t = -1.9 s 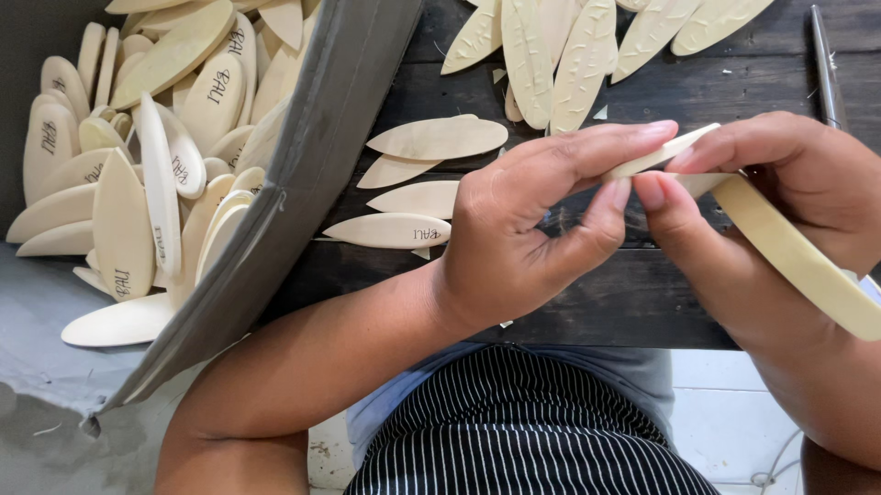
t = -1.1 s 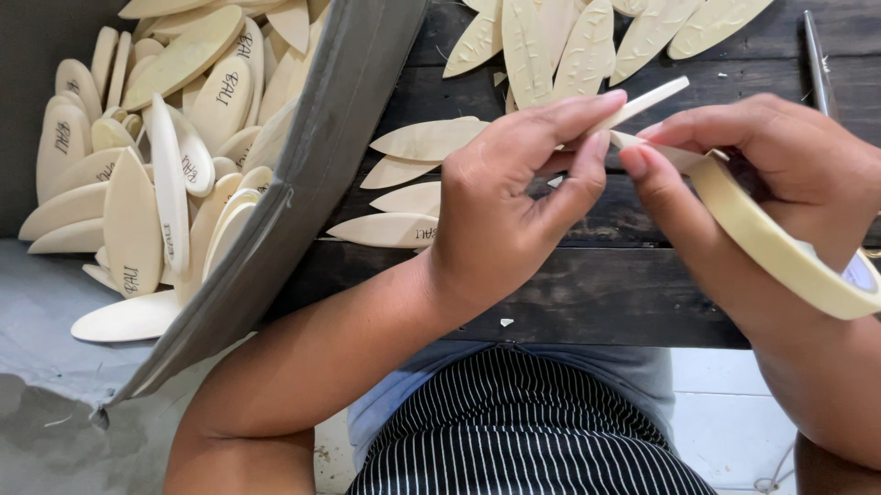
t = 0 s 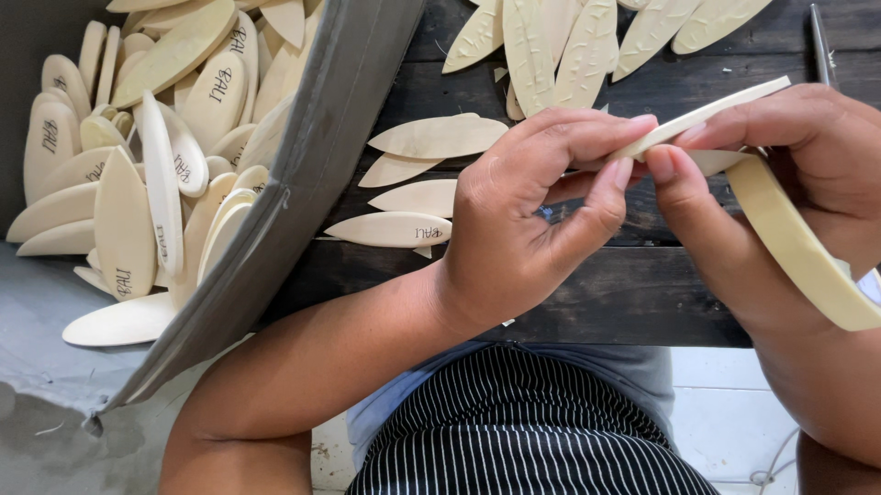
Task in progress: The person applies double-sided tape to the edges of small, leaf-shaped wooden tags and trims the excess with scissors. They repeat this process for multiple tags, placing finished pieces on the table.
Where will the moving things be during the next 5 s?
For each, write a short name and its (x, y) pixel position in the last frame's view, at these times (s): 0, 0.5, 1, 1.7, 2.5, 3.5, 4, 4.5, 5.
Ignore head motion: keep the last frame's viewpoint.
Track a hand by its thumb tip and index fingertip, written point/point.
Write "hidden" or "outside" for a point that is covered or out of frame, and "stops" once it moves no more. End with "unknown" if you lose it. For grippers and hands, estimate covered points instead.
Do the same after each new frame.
leaf-shaped wooden tag: (695, 118) (680, 117) (696, 112) (707, 111) (674, 122) (700, 112) (706, 114) (682, 129) (655, 130)
roll of double-sided tape: (801, 247) (793, 244) (800, 251) (806, 253) (782, 246) (812, 243) (814, 247) (818, 245) (799, 238)
left hand: (624, 168)/(642, 127) (641, 177)/(642, 132) (625, 163)/(635, 138) (633, 165)/(646, 139) (624, 179)/(613, 165) (634, 177)/(625, 161) (636, 183)/(630, 167) (631, 183)/(627, 165) (623, 155)/(637, 128)
right hand: (655, 145)/(698, 147) (658, 147)/(727, 123) (658, 164)/(708, 135) (666, 143)/(695, 135) (628, 161)/(700, 120) (678, 147)/(713, 134) (683, 144)/(717, 130) (682, 134)/(744, 86) (643, 136)/(692, 94)

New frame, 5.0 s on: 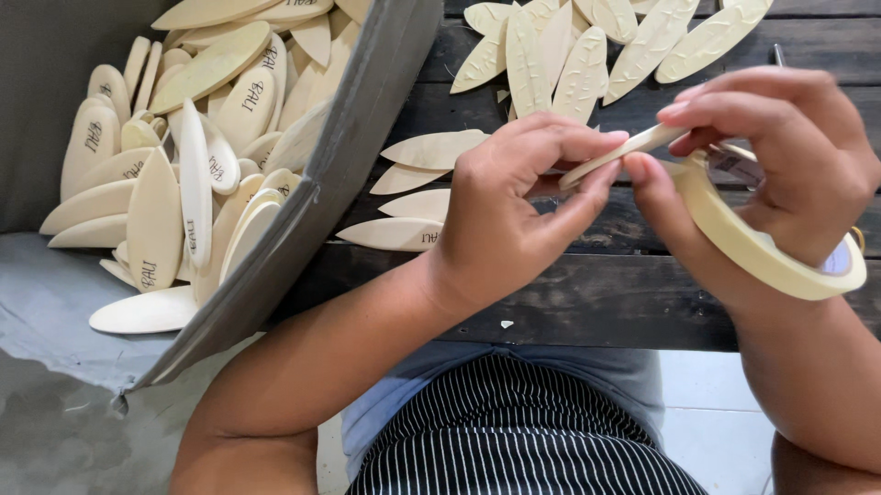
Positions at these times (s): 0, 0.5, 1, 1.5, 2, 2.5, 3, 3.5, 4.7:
leaf-shaped wooden tag: (640, 143) (657, 118) (674, 124) (674, 126) (640, 145) (638, 136) (649, 125) (661, 126) (620, 134)
roll of double-sided tape: (764, 237) (786, 237) (788, 232) (784, 226) (748, 231) (760, 225) (769, 225) (769, 227) (786, 236)
left hand: (613, 164)/(625, 140) (609, 151)/(616, 130) (622, 166)/(630, 137) (621, 170)/(629, 141) (595, 178)/(586, 169) (601, 161)/(617, 132) (602, 165)/(626, 118) (614, 180)/(640, 125) (584, 158)/(587, 145)
right hand: (630, 149)/(671, 113) (649, 154)/(680, 141) (672, 136)/(705, 135) (675, 130)/(695, 133) (629, 145)/(693, 107) (625, 150)/(695, 101) (638, 144)/(666, 136) (654, 141)/(681, 141) (627, 164)/(685, 141)

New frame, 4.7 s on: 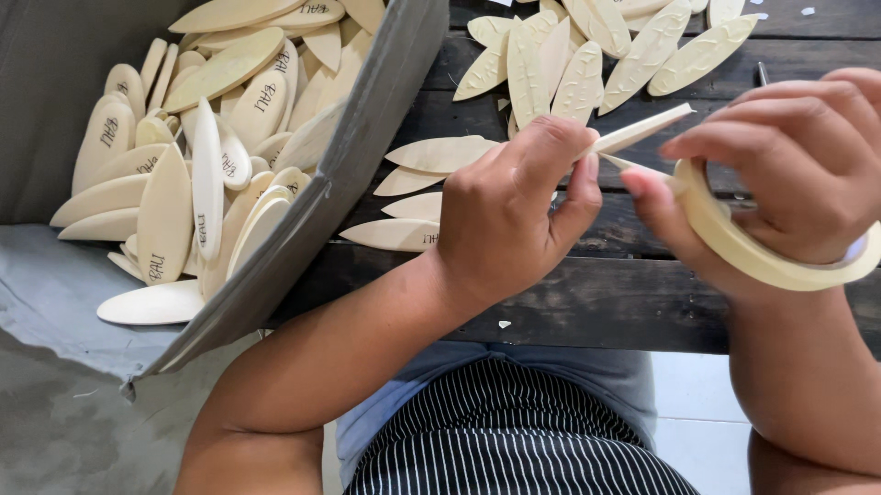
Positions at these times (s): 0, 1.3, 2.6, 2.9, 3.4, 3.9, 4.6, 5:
leaf-shaped wooden tag: (617, 139) (633, 164) (617, 151) (624, 161) (624, 163) (606, 162) (589, 160) (601, 172)
roll of double-sided tape: (771, 237) (749, 239) (768, 230) (771, 235) (770, 235) (772, 223) (778, 222) (781, 237)
left hand: (583, 162)/(586, 149) (622, 193)/(595, 171) (593, 177)/(607, 152) (600, 184)/(614, 155) (603, 185)/(619, 159) (612, 176)/(601, 171) (591, 164)/(570, 177) (606, 181)/(590, 184)
right hand: (623, 168)/(677, 148) (639, 164)/(740, 140) (641, 162)/(672, 158) (653, 155)/(680, 164) (657, 150)/(684, 166) (640, 153)/(679, 131) (628, 166)/(660, 150) (645, 159)/(670, 163)

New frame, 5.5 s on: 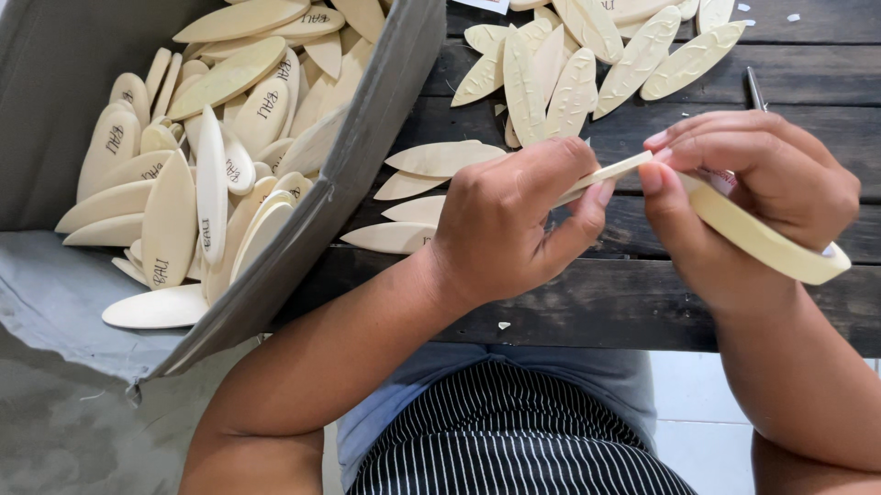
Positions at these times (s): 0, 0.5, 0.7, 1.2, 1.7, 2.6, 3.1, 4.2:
leaf-shaped wooden tag: (597, 177) (592, 163) (590, 160) (597, 161) (571, 173) (562, 174) (559, 175) (551, 174)
roll of double-sided tape: (764, 234) (762, 224) (760, 224) (762, 222) (753, 218) (750, 214) (742, 211) (730, 223)
left hand: (604, 184)/(579, 196) (602, 172)/(612, 151) (604, 165)/(610, 153) (604, 171)/(609, 158) (599, 171)/(583, 183) (604, 164)/(600, 160) (597, 163)/(600, 170) (598, 161)/(587, 181)
right hand: (645, 154)/(666, 160) (636, 146)/(655, 151) (638, 149)/(657, 153) (645, 141)/(657, 152) (626, 148)/(644, 157) (627, 142)/(636, 156) (617, 148)/(628, 159) (610, 155)/(624, 163)

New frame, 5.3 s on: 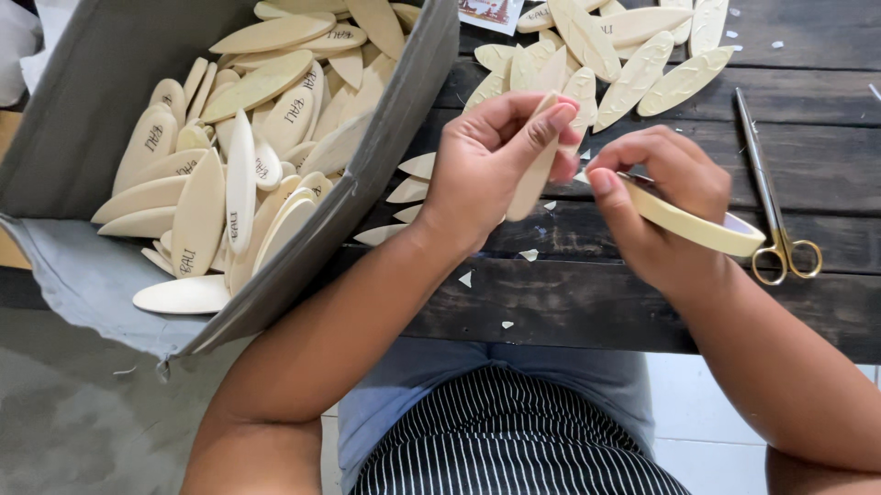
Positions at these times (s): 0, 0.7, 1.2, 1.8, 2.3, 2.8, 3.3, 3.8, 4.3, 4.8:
leaf-shaped wooden tag: (535, 157) (589, 133) (577, 140) (572, 158) (560, 163) (574, 151) (534, 139) (544, 175) (527, 135) (532, 145)
roll of double-sided tape: (692, 221) (707, 219) (700, 216) (697, 206) (690, 214) (697, 211) (696, 201) (698, 197) (704, 213) (705, 200)
left hand: (567, 115)/(575, 119) (603, 146)/(608, 133) (583, 120)/(575, 143) (576, 104)/(570, 145) (516, 75)/(541, 130) (521, 98)/(570, 135) (522, 94)/(561, 112) (601, 193)/(577, 177) (579, 155)/(558, 148) (585, 165)/(567, 156)
right hand: (596, 165)/(598, 174) (579, 164)/(590, 199) (574, 164)/(580, 202) (576, 178)/(586, 217) (566, 190)/(584, 225) (576, 180)/(579, 220) (641, 132)/(580, 173) (722, 139)/(601, 122) (612, 170)/(590, 132) (594, 155)/(600, 147)

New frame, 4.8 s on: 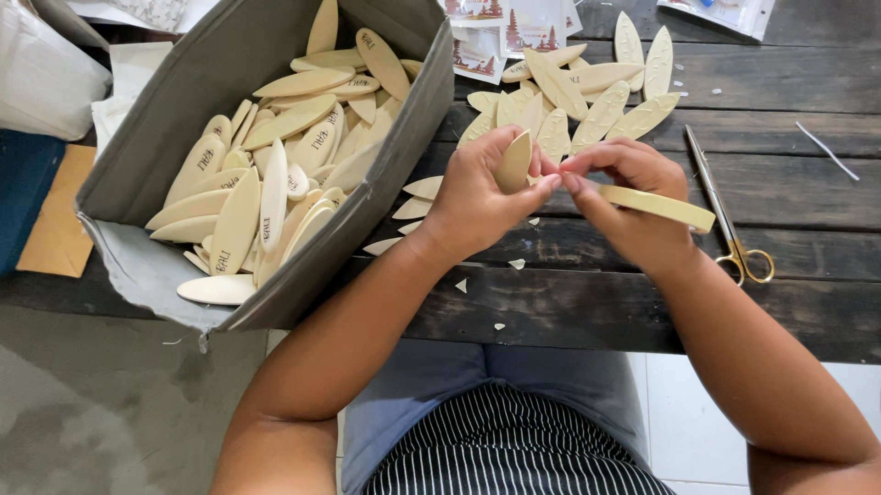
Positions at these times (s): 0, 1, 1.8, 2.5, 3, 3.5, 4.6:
leaf-shaped wooden tag: (513, 165) (510, 167) (471, 131) (513, 164) (512, 165) (504, 160) (558, 161)
roll of double-sided tape: (657, 208) (648, 233) (667, 240) (662, 204) (647, 210) (667, 195) (671, 214)
left hand: (557, 181)/(542, 174) (554, 183)/(528, 176) (512, 136)/(495, 147) (560, 182)/(530, 179) (560, 176)/(536, 182) (519, 123)/(524, 142) (556, 167)/(566, 138)
right hand: (565, 175)/(570, 168) (567, 189)/(570, 190) (613, 175)/(620, 182) (593, 157)/(577, 161) (573, 171)/(565, 161) (579, 147)/(584, 151) (569, 172)/(580, 166)

